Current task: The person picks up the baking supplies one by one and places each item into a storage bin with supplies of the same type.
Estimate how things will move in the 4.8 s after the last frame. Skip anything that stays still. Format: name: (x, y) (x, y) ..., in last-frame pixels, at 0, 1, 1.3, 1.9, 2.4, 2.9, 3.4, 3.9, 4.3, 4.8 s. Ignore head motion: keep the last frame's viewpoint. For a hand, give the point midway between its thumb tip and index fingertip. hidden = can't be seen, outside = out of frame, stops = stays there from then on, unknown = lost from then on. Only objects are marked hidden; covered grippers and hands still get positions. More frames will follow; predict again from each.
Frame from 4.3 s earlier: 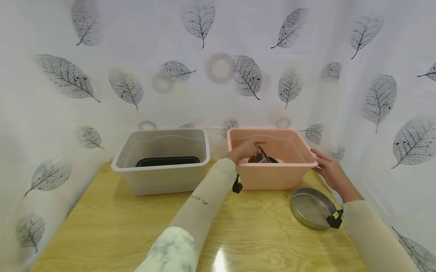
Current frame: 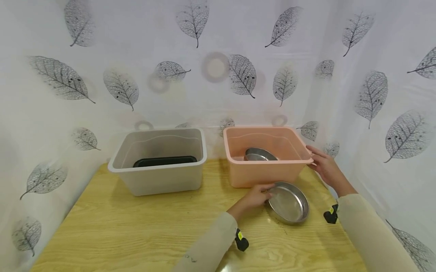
round metal sieve: (287, 202) (286, 193) (285, 183) (279, 161) (279, 149) (269, 142) (268, 142) (267, 147) (264, 150) (265, 153)
left hand: (275, 190) (268, 178) (267, 168) (262, 149) (263, 138) (254, 133) (255, 133) (257, 138) (257, 142) (259, 135)

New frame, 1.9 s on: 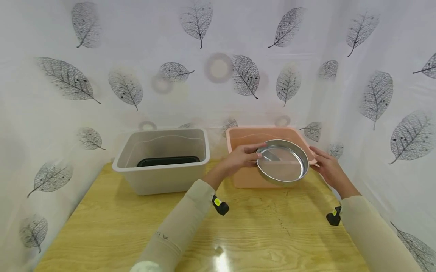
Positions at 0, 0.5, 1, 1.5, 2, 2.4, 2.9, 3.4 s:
round metal sieve: (282, 162) (282, 150) (272, 143) (271, 143) (270, 148) (267, 151) stops
left hand: (265, 149) (265, 139) (257, 133) (258, 133) (260, 138) (260, 143) (262, 136) (264, 138)

